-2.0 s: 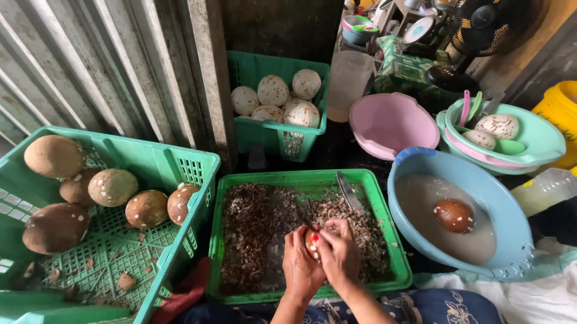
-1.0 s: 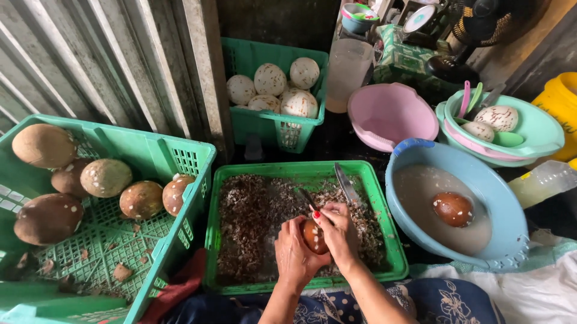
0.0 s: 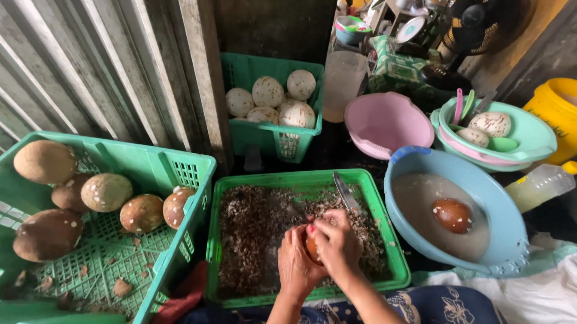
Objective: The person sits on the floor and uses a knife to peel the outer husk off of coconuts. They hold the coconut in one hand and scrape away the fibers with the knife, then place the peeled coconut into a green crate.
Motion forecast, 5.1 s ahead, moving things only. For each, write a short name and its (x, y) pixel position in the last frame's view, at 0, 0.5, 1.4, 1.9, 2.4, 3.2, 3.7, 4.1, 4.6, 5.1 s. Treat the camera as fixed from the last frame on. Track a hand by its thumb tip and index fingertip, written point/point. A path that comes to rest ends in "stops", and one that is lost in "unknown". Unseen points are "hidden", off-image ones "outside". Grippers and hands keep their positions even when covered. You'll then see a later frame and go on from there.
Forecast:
dark-handled peeling knife: (307, 219) (301, 230) (299, 220) (298, 229) (311, 205) (318, 206) (297, 236) (306, 218) (316, 206) (314, 210)
left hand: (330, 256)/(308, 229) (314, 240)/(308, 227) (322, 249)/(309, 232) (315, 242)/(309, 225) (330, 256)/(307, 224) (336, 258)/(306, 223) (318, 241)/(306, 224) (319, 238)/(308, 226) (325, 244)/(307, 225) (332, 257)/(305, 222)
right hand: (311, 228)/(316, 225) (311, 239)/(314, 231) (306, 230)/(311, 229) (312, 237)/(315, 230) (313, 210)/(320, 226) (321, 214)/(314, 211) (307, 244)/(306, 230) (311, 230)/(316, 233) (321, 217)/(311, 213) (319, 215)/(315, 227)

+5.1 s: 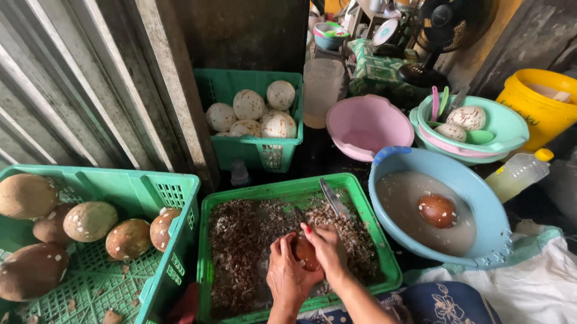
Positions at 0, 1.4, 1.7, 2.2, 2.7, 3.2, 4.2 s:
dark-handled peeling knife: (301, 221) (306, 220) (298, 232) (303, 216) (306, 222) (280, 250) (306, 219)
left hand: (322, 268)/(293, 235) (328, 266)/(293, 234) (312, 252)/(294, 235) (317, 269)/(296, 235) (323, 267)/(291, 234) (305, 251)/(294, 234) (324, 267)/(292, 233)
right hand: (306, 227)/(303, 239) (312, 231)/(306, 233) (304, 244)/(306, 244) (308, 226)/(299, 225) (307, 229)/(303, 232) (293, 258)/(293, 243) (309, 226)/(302, 231)

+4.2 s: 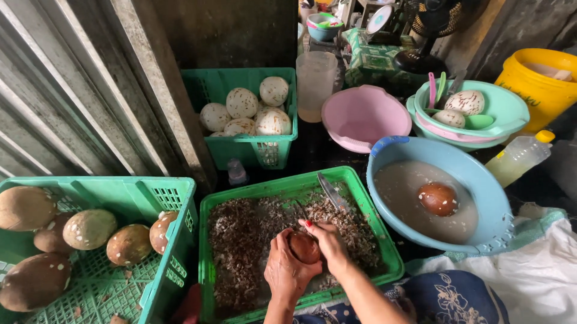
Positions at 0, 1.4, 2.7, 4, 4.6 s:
dark-handled peeling knife: (303, 216) (275, 242) (272, 255) (293, 227) (298, 212)
left hand: (323, 263)/(290, 231) (301, 249)/(292, 231) (304, 247)/(295, 236) (309, 252)/(291, 233) (319, 263)/(288, 232)
right hand: (306, 223)/(301, 228) (290, 251)/(287, 239) (286, 262)/(282, 245) (296, 238)/(298, 242) (302, 223)/(296, 218)

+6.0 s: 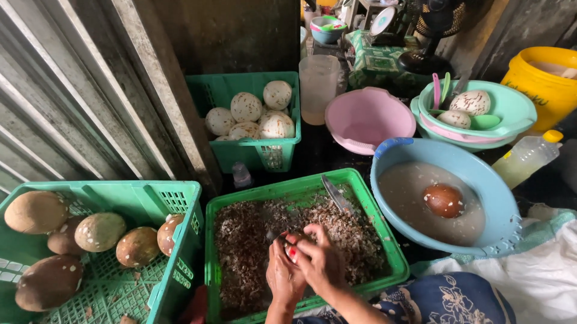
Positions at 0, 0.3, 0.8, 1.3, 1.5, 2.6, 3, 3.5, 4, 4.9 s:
dark-handled peeling knife: (282, 241) (305, 220) (298, 223) (275, 257) (298, 222) (296, 226) (302, 217) (296, 219) (281, 257) (295, 223)
left hand: (299, 252)/(286, 237) (321, 269)/(286, 235) (318, 271)/(288, 239) (302, 255)/(289, 238) (319, 270)/(287, 238) (320, 262)/(286, 237) (323, 272)/(287, 239) (319, 268)/(289, 238) (303, 250)/(294, 238) (325, 265)/(293, 238)
right hand: (292, 248)/(295, 244) (307, 231)/(302, 228) (301, 235)/(303, 238) (288, 263)/(286, 249) (300, 228)/(296, 233) (301, 240)/(305, 244) (304, 225)/(296, 226) (299, 226)/(302, 242) (295, 267)/(292, 250) (296, 230)/(298, 241)

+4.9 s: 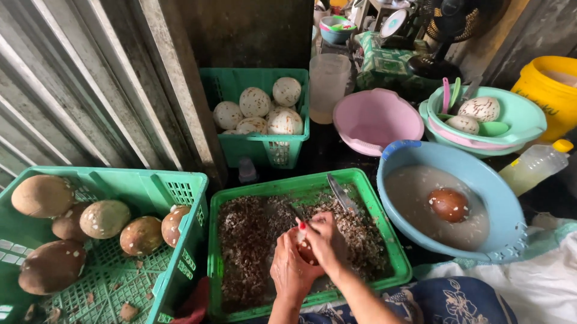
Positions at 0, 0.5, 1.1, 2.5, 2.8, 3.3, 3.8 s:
dark-handled peeling knife: (299, 217) (295, 218) (313, 208) (283, 230) (312, 208) (303, 213) (283, 248)
left hand: (328, 260)/(296, 232) (316, 254)/(293, 230) (321, 270)/(291, 233) (309, 250)/(296, 234) (316, 272)/(305, 227) (319, 262)/(302, 231) (307, 246)/(300, 229)
right hand: (301, 224)/(302, 235) (297, 229)/(302, 228) (317, 218)/(309, 215) (292, 243)/(299, 233) (316, 214)/(308, 216) (309, 221)/(308, 233) (295, 253)/(292, 239)

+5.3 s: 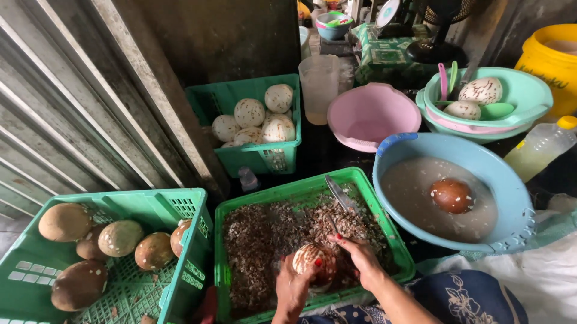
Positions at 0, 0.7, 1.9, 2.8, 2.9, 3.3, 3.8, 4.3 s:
dark-handled peeling knife: (334, 229) (325, 229) (294, 258) (300, 247) (313, 229) (319, 221) (305, 236) (322, 228)
left hand: (315, 259)/(299, 253) (331, 297)/(288, 239) (292, 252)/(305, 241) (320, 266)/(308, 255) (333, 286)/(311, 245) (333, 291)/(314, 239) (329, 269)/(313, 243) (329, 272)/(298, 245)
right hand: (338, 239)/(331, 236) (329, 236)/(317, 235) (300, 265)/(298, 254) (307, 253)/(305, 242) (315, 236)/(310, 234) (327, 228)/(316, 228) (310, 248)/(311, 249) (321, 237)/(318, 236)

